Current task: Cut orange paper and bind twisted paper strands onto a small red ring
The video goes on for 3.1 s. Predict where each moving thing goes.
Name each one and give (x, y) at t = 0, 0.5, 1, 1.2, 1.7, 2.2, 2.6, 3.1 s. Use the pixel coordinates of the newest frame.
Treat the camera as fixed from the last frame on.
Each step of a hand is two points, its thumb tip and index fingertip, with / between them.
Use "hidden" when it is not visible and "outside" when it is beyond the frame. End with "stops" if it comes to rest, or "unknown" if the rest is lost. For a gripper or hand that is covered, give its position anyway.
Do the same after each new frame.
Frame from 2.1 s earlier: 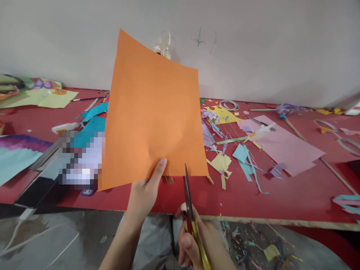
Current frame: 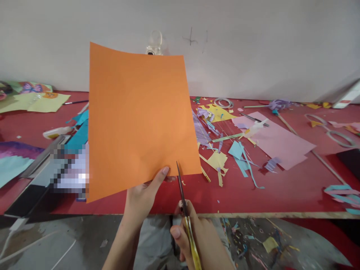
large orange paper sheet: (141, 119) (137, 115) (136, 114) (137, 115) (127, 111) (138, 117) (140, 119) (144, 119)
left hand: (165, 168)/(168, 177) (164, 168)/(164, 168) (164, 167)/(162, 165) (164, 166)/(163, 165) (165, 167)/(158, 156) (166, 165)/(160, 156) (166, 165)/(172, 174) (169, 168)/(170, 179)
right hand: (167, 225)/(173, 213) (164, 222)/(173, 213) (169, 231)/(171, 213) (170, 240)/(173, 216) (172, 229)/(174, 210) (170, 221)/(174, 215) (169, 227)/(175, 216) (167, 229)/(174, 210)

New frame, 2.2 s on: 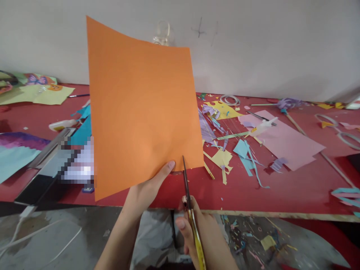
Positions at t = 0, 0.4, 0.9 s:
left hand: (171, 160)/(165, 151) (172, 161)/(177, 170) (174, 164)/(175, 175)
right hand: (174, 215)/(177, 210) (173, 221)/(178, 211) (172, 224)/(178, 205)

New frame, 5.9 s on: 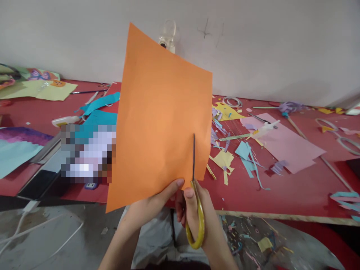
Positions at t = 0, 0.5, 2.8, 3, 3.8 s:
large orange paper sheet: (162, 126) (164, 128) (183, 162) (185, 164) (179, 159)
scissors with yellow and red handles: (194, 186) (195, 184) hidden (189, 225) (184, 216)
left hand: (180, 178)/(176, 197) (179, 182)/(175, 187) (151, 175)/(151, 172) (151, 176)/(152, 174) (147, 180)/(150, 178)

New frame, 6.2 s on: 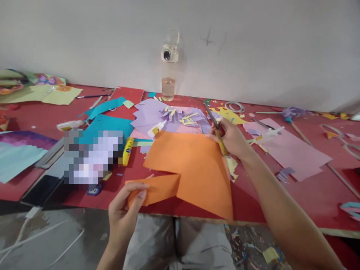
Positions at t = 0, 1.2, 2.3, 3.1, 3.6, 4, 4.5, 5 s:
large orange paper sheet: (194, 167) (231, 137) stops
small orange paper strip: (154, 188) (166, 186) (183, 153) (185, 148) (180, 154) (182, 154) (185, 154) (187, 156)
scissors with yellow and red handles: (217, 129) (188, 168) stops
twisted paper strands with small red ring: hidden hidden (195, 140) (207, 147) (199, 144) (198, 147) stops
left hand: (143, 189)/(146, 188) (151, 189)/(157, 190) (171, 141)/(172, 120) (179, 138)/(177, 131) (183, 139)/(181, 134) (185, 138)/(183, 135) (185, 137)/(182, 140) (187, 137)/(182, 143)
right hand: (206, 136)/(213, 130) (188, 150)/(188, 149) (202, 134)/(201, 137) (210, 130)/(208, 136) (206, 132)/(201, 136) (202, 134)/(199, 134) (198, 138)/(197, 135) (197, 140)/(198, 135)

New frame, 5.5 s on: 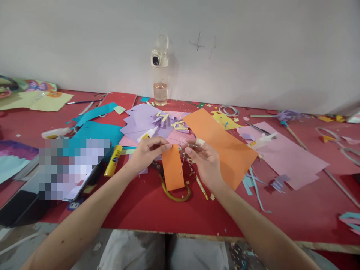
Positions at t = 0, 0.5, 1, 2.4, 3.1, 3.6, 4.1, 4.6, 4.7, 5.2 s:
small orange paper strip: (173, 167) (169, 172) (169, 182) (148, 194) stops
twisted paper strands with small red ring: (184, 157) (181, 157) (181, 161) (175, 173) (170, 185) (166, 182) (162, 180) (165, 177) stops
left hand: (172, 145)/(168, 151) (170, 144)/(164, 151) (171, 151)/(166, 158) (178, 160)/(177, 168) (178, 168)/(178, 177) (178, 167)/(177, 174) (179, 168)/(176, 174) (180, 164)/(178, 168) (180, 164)/(178, 168) (180, 162)/(179, 165)
right hand: (186, 148)/(188, 143) (201, 143)/(196, 142) (201, 150)/(195, 148) (184, 161)/(176, 157) (182, 168)/(175, 164) (183, 166)/(176, 165) (182, 164)/(175, 162) (183, 161)/(177, 161) (184, 161)/(177, 161) (185, 160)/(180, 160)

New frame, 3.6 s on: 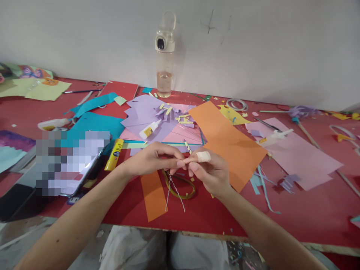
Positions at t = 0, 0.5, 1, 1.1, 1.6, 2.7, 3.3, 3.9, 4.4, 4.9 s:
scissors with yellow and red handles: (176, 184) (176, 184) (176, 184) (176, 184) (176, 184) (176, 184) (176, 184) (180, 153) (203, 147) (206, 152)
twisted paper strands with small red ring: (172, 180) (166, 178) (171, 175) (171, 175) (171, 175) (168, 167) (167, 169) (167, 172) (173, 175) (162, 175)
left hand: (185, 165)/(183, 172) (186, 165)/(182, 171) (187, 161)/(184, 166) (187, 161)/(184, 165) (188, 159)/(186, 163) (182, 153)/(183, 156) (180, 148)/(184, 147) (179, 155)/(186, 157) (179, 152)/(184, 156) (173, 148)/(177, 154)
right hand: (190, 163)/(183, 162) (189, 161)/(182, 159) (190, 158)/(183, 157) (191, 158)/(184, 157) (192, 157)/(187, 156) (188, 152)/(182, 149) (174, 176)/(171, 158) (184, 160)/(179, 144) (193, 152)/(199, 146) (196, 157)/(205, 147)

